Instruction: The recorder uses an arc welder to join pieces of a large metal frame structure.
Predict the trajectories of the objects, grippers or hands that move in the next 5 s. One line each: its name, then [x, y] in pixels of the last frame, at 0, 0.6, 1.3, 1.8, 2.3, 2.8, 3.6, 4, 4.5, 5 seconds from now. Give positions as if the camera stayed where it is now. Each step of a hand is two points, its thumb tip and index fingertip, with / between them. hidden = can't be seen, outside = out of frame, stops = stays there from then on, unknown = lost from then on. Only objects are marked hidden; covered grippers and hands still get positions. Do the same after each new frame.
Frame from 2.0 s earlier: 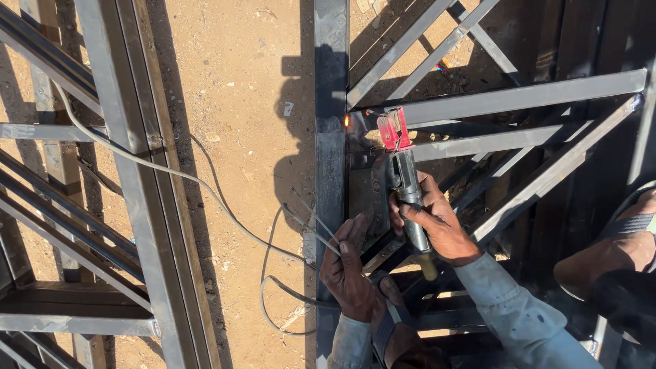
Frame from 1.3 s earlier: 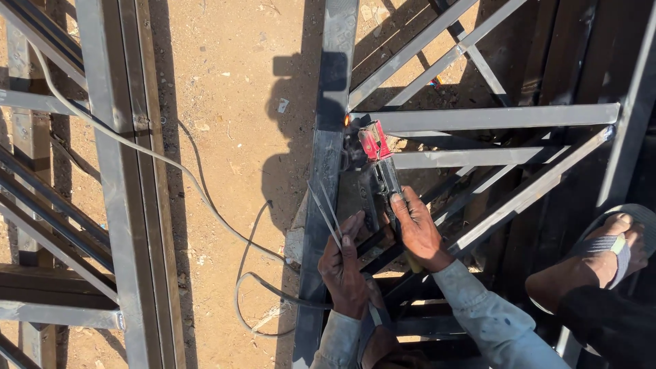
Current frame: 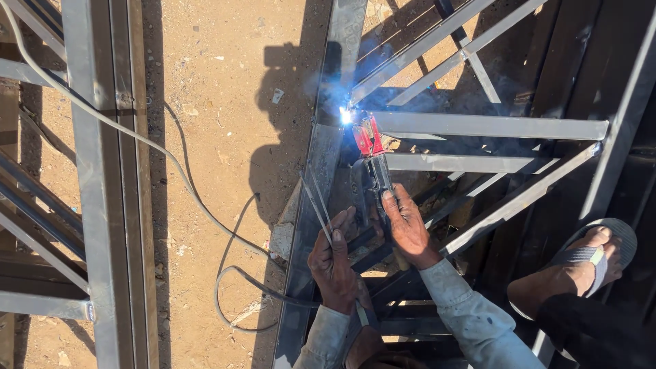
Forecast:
thin grey welding rod: [323, 205] [324, 206] [324, 203] [322, 203] [323, 202] [340, 207] [330, 207] [330, 208] [324, 208] [320, 204]
thin grey welding rod: [317, 209] [319, 212] [317, 208] [316, 208] [318, 209] [336, 210] [325, 211] [324, 212] [318, 216] [312, 209]
left hand: [337, 231]/[344, 214] [340, 233]/[348, 217] [338, 231]/[346, 215] [338, 231]/[346, 215] [339, 230]/[347, 214] [349, 236]/[358, 219] [342, 233]/[350, 217] [342, 234]/[351, 218] [344, 241]/[355, 222] [335, 235]/[347, 218]

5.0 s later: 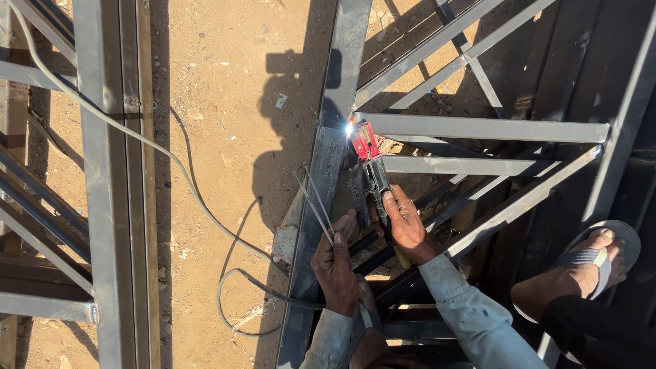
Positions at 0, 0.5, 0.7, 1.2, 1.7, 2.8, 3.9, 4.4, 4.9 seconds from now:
red and black electrode holder: [375, 179] [376, 178] [376, 178] [375, 176] [475, 165] [507, 174] [493, 192] [483, 200] [468, 198]
thin grey welding rod: [321, 203] [322, 203] [323, 202] [322, 200] [333, 187] [395, 178] [423, 198] [407, 201] [388, 209]
thin grey welding rod: [314, 208] [316, 209] [317, 208] [317, 207] [327, 183] [389, 187] [409, 193] [387, 180] [387, 176]
left hand: [337, 234]/[348, 217] [338, 233]/[347, 218] [338, 233]/[348, 217] [340, 234]/[351, 217] [341, 224]/[343, 210] [390, 224]/[392, 206] [404, 229]/[404, 225] [378, 239]/[380, 229] [373, 227]/[373, 216]
right hand: [386, 194]/[376, 192] [386, 193]/[374, 194] [386, 193]/[376, 190] [392, 192]/[381, 189] [499, 196]/[458, 171] [504, 217]/[495, 186] [506, 227]/[520, 187] [490, 247]/[470, 209] [476, 245]/[455, 222]

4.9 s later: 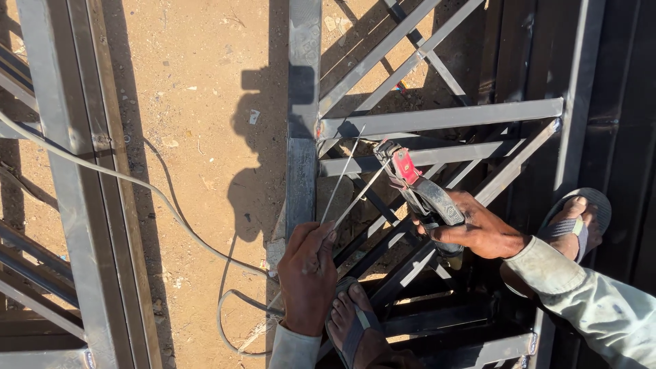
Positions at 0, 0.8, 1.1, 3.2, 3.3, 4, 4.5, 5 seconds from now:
red and black electrode holder: [424, 193] [417, 199] [412, 200] hidden [408, 170] [469, 232] [436, 247] [427, 227]
thin grey welding rod: [343, 216] [325, 225] [323, 227] [271, 200] [302, 185] [410, 129] [399, 152] [387, 147]
thin grey welding rod: [337, 184] [334, 186] [332, 189] [224, 220] [227, 206] [155, 258] [364, 273] [354, 257]
left hand: [331, 236]/[330, 226] [316, 246]/[320, 222] [320, 247]/[323, 224] [196, 258]/[170, 249] [206, 241]/[182, 234] [211, 179]/[198, 157] [394, 291]/[389, 263] [390, 277]/[384, 250]
right hand: [438, 237]/[416, 218] [436, 238]/[415, 195] [427, 238]/[410, 194] unknown

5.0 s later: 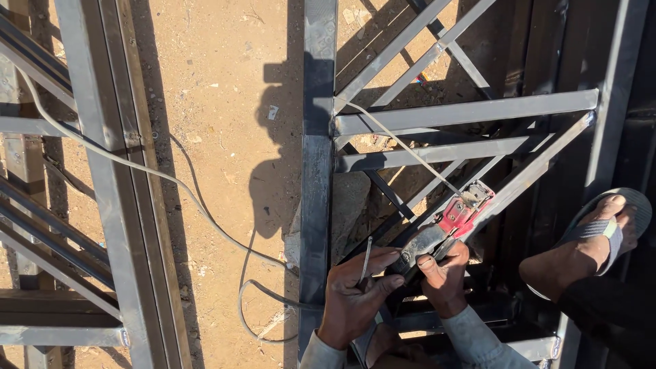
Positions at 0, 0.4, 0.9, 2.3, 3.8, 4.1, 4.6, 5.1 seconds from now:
red and black electrode holder: [443, 233] [456, 228] [447, 223] [424, 223] [427, 224] [417, 224] [427, 225] [427, 223]
thin grey welding rod: [405, 147] [418, 133] [416, 136] [393, 136] [393, 136] [380, 139] [391, 143] [390, 141]
thin grey welding rod: [366, 261] [371, 251] [356, 236] [349, 240] [362, 237] [349, 241] stops
left hand: [401, 283]/[396, 255] [413, 273]/[413, 250] [409, 263]/[408, 242] [399, 253]/[394, 239] [412, 259]/[398, 237] [402, 262]/[390, 240] stops
right hand: [420, 258]/[418, 249] [443, 256]/[431, 242] [444, 248]/[421, 235] [408, 249]/[404, 239] [412, 245]/[417, 235] [396, 243]/[401, 238] [407, 256]/[404, 240] [408, 251]/[405, 239]

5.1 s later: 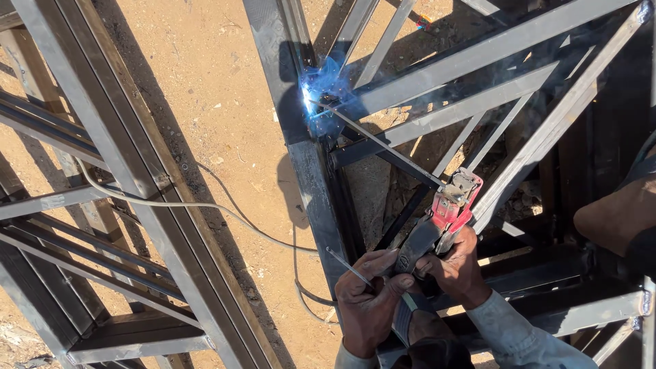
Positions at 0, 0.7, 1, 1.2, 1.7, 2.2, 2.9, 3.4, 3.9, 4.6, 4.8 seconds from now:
red and black electrode holder: [436, 228] [448, 218] [446, 218] [445, 218] [444, 218] [443, 217] [442, 216] [441, 216] [452, 221] [438, 216] [437, 216]
thin grey welding rod: [380, 141] [389, 132] [390, 133] [390, 133] [389, 135] [389, 134] [387, 136] [385, 137] [400, 129] [383, 138] [382, 137]
right hand: [416, 263]/[419, 244] [437, 254]/[422, 237] [433, 255]/[422, 237] [433, 256]/[421, 238] [431, 254]/[421, 236] [431, 253]/[421, 238] [429, 252]/[422, 234] [429, 253]/[422, 236] [430, 254]/[421, 238] [423, 247]/[421, 229] [422, 249]/[422, 235]

